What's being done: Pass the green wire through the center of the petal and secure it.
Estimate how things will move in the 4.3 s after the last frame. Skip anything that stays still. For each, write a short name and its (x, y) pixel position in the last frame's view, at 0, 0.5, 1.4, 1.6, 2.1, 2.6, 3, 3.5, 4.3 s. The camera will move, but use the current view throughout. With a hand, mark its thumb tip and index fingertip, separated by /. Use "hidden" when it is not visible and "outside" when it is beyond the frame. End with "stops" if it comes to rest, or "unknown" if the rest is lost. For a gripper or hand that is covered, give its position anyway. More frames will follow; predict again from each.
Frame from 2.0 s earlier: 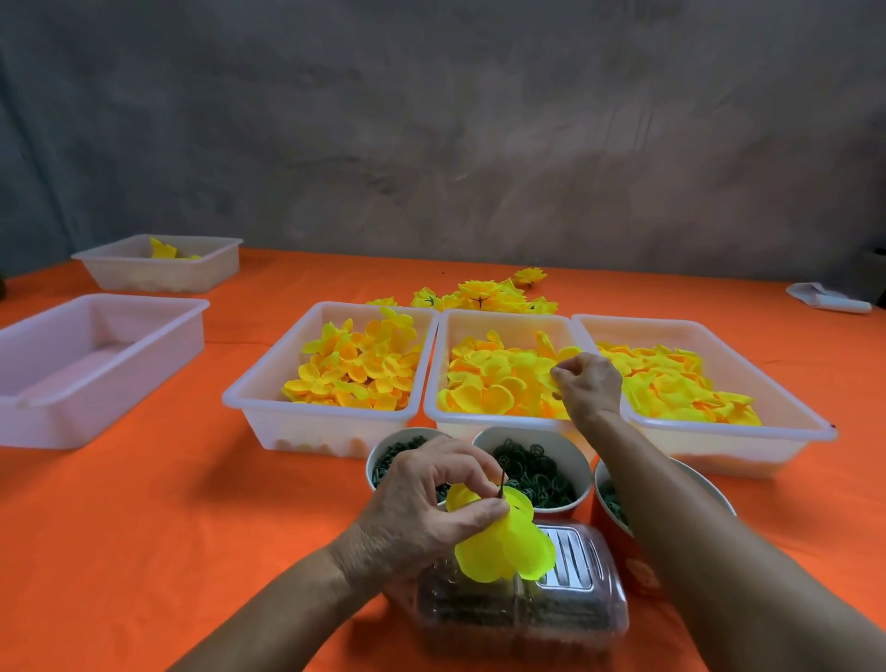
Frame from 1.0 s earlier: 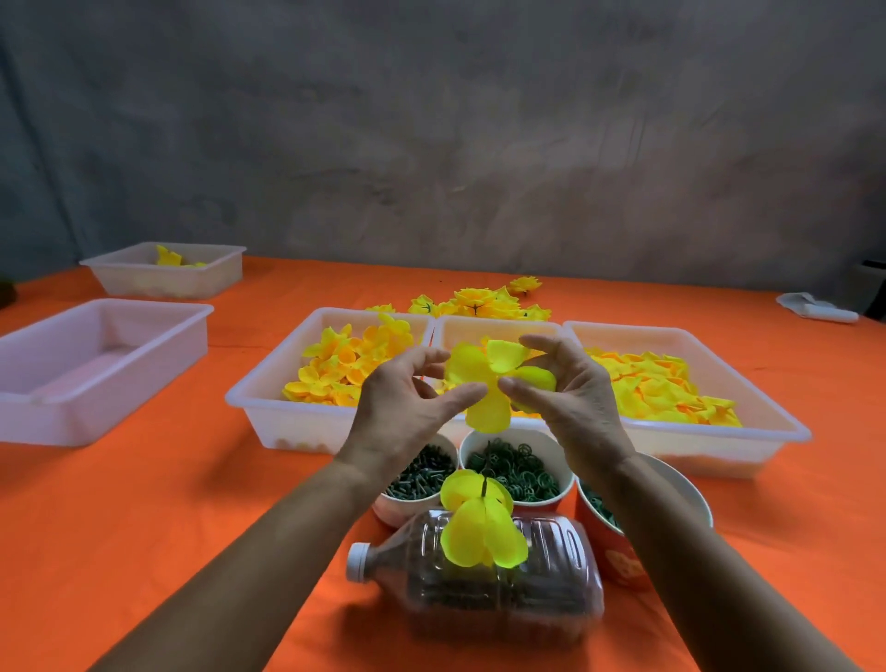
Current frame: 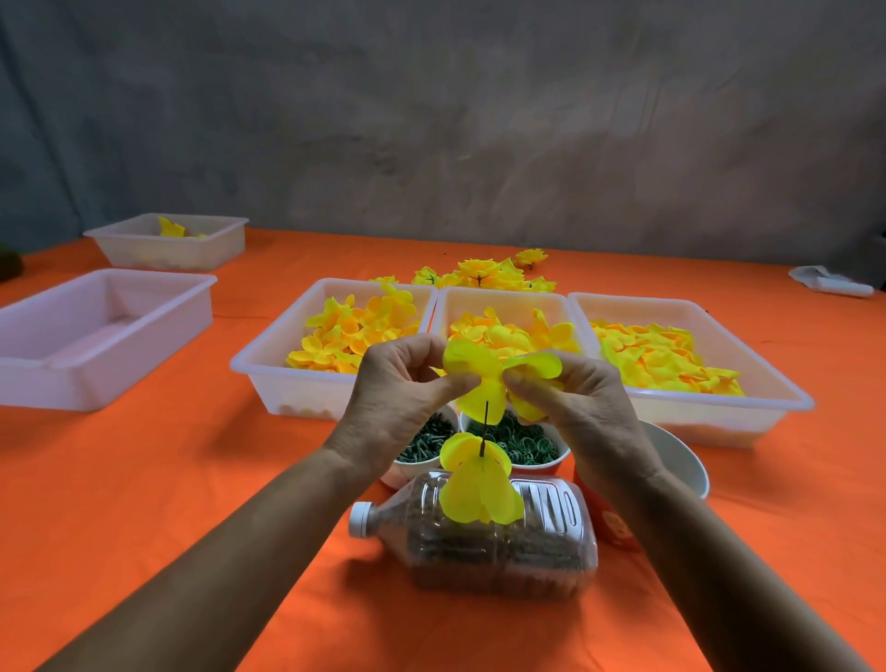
yellow rounded fabric petal: (497, 374) (494, 382) (486, 400) (486, 410) (486, 420) (487, 435) (486, 440) (488, 447) (485, 456)
left hand: (483, 380)/(476, 366) (480, 386)/(473, 375) (489, 401)/(473, 390) (480, 408)/(471, 399) (479, 410)/(475, 394) (475, 422)/(469, 417) (475, 436)/(469, 428) (473, 438)/(469, 431) (462, 437)/(465, 441)
right hand: (507, 377)/(504, 384) (514, 378)/(492, 375) (489, 411)/(484, 403) (488, 413)/(487, 406) (491, 414)/(487, 403) (499, 431)/(506, 374) (527, 425)/(527, 390) (514, 460)/(521, 401) (511, 452)/(516, 412)

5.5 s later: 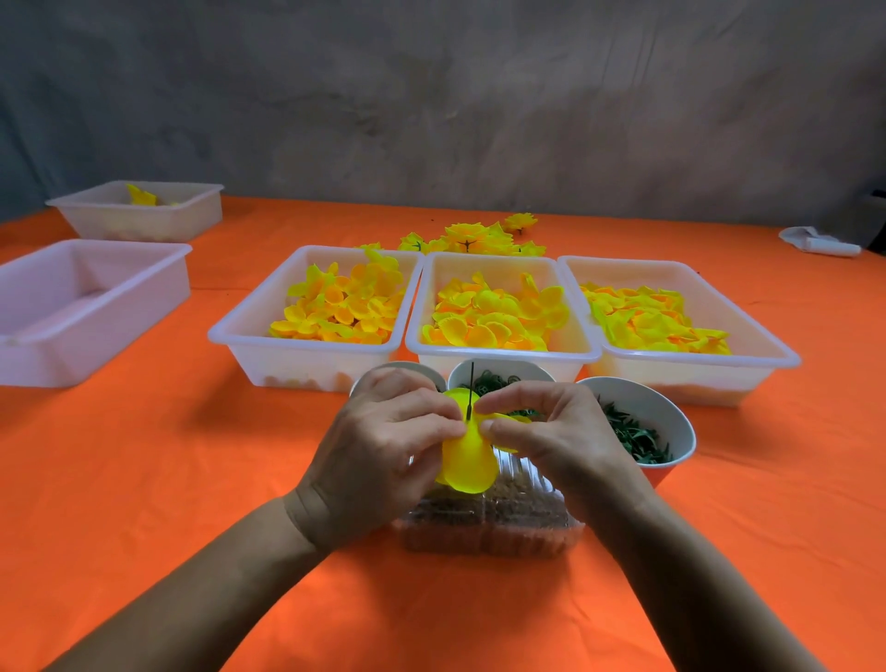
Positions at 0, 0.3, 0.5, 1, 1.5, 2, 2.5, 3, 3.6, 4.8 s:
yellow pointed fabric petal: hidden hidden hidden hidden hidden hidden hidden (607, 304) (527, 312) (478, 349)
left hand: (447, 422)/(458, 421) (472, 419)/(460, 431) (473, 413)/(462, 408) (471, 421)/(462, 417) (483, 418)/(473, 412) (473, 425)/(467, 422) (478, 424)/(465, 421) (478, 423)/(469, 422) (477, 422)/(467, 420) (466, 425)/(463, 408)
right hand: (473, 429)/(470, 414) (465, 417)/(461, 406) (459, 419)/(462, 407) (461, 426)/(463, 418) (469, 423)/(480, 418) (611, 312)/(614, 303) (609, 339)/(594, 335) (634, 287)/(629, 281) (542, 314)/(545, 293) (480, 362)/(470, 336)

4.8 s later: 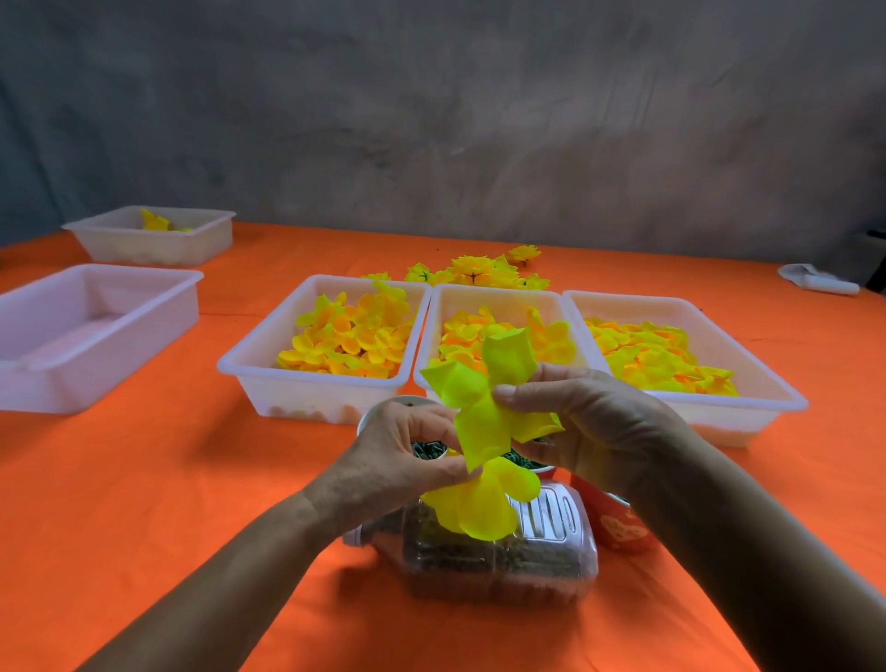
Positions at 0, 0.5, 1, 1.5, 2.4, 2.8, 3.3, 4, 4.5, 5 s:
yellow pointed fabric petal: (491, 394) (487, 393) (486, 392) (487, 403) (487, 411) stops
left hand: (478, 468)/(474, 450) (428, 341)/(463, 370) (475, 394)/(471, 365) (485, 401)/(475, 375) (487, 416)/(479, 381) (482, 409)/(480, 383) (478, 411)/(475, 384) (481, 412)/(479, 387) (486, 407)/(478, 388) (484, 414)/(477, 388)
right hand: (495, 409)/(483, 379) (489, 405)/(484, 386) (482, 397)/(503, 391) (484, 407)/(502, 397) (480, 413)/(470, 382) (480, 416)/(485, 395) (483, 412)/(477, 400) (481, 412)/(473, 394) (495, 427)/(484, 394) (481, 416)/(481, 397)

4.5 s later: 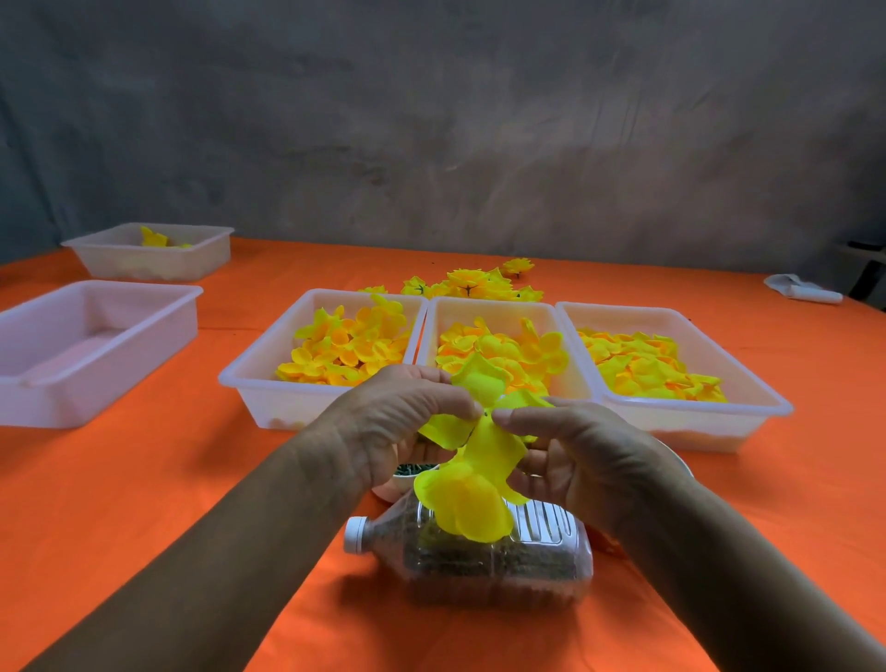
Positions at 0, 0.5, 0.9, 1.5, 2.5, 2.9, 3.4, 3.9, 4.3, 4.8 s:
yellow pointed fabric petal: (486, 417) (484, 421) (486, 419) (486, 425) (482, 446) (481, 456) (479, 460) (479, 467) stops
left hand: (483, 414)/(474, 396) (480, 421)/(473, 396) (482, 419)/(473, 391) (474, 420)/(472, 397) (474, 444)/(470, 408) (473, 452)/(470, 415) (475, 456)/(472, 416) (472, 466)/(471, 432) stops
right hand: (491, 432)/(480, 402) (478, 422)/(478, 404) (482, 423)/(488, 408) (477, 426)/(482, 412) (475, 448)/(475, 444) (477, 453)/(479, 457) (476, 461)/(483, 460) (477, 469)/(480, 462) (477, 473)/(485, 468) (474, 475)/(485, 477)

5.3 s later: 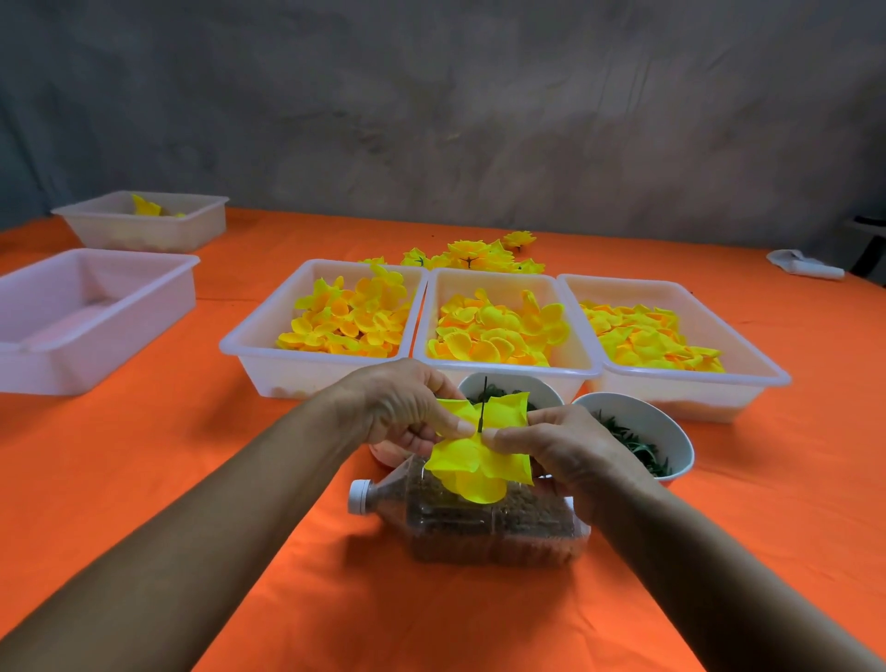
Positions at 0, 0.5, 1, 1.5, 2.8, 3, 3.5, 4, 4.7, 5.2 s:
left hand: (472, 436)/(473, 410) (468, 429)/(467, 405) (467, 428)/(463, 405) (467, 422)/(451, 398) (487, 441)/(484, 434) (486, 439)/(487, 432) stops
right hand: (474, 436)/(488, 443) (482, 440)/(498, 449) (480, 442)/(511, 455) (482, 438)/(524, 459) (585, 369)/(586, 376) (612, 334)/(607, 331) (603, 333)/(613, 350) (596, 337)/(599, 363) (640, 344)/(645, 332) (652, 317)/(664, 312)

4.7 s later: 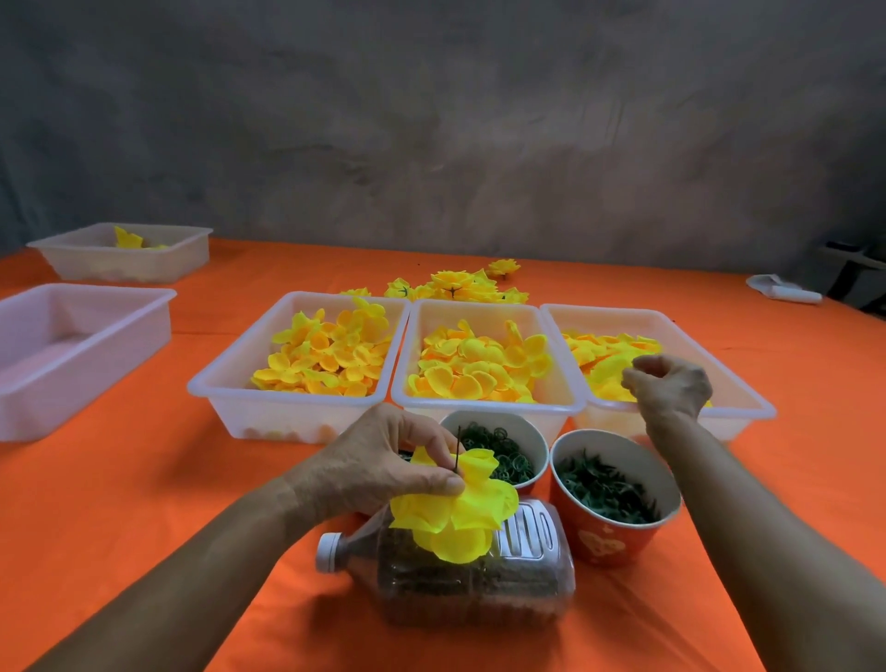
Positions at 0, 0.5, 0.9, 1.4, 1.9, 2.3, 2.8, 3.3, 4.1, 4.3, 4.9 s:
yellow pointed fabric petal: (617, 374) (619, 367) (561, 369) (487, 387) (465, 378) (470, 379) (466, 392) (461, 403) (460, 422) stops
left hand: (463, 490)/(459, 483) (461, 492)/(465, 484) (464, 494)/(476, 478) (461, 374)/(455, 370) (465, 384)/(434, 349) (471, 380)/(458, 362) (460, 388)/(453, 383) (461, 405)/(445, 396) (452, 418)/(440, 410) (451, 426)/(441, 419) (458, 426)/(436, 421)
right hand: (624, 378)/(628, 364) (633, 352)/(645, 347) (586, 376)/(584, 349) (507, 405)/(500, 379) (493, 367)/(473, 345) (468, 383)/(469, 354) (475, 401)/(459, 377) (468, 409)/(461, 387) (457, 429)/(466, 393) (453, 435)/(455, 414) (455, 433)/(455, 414)

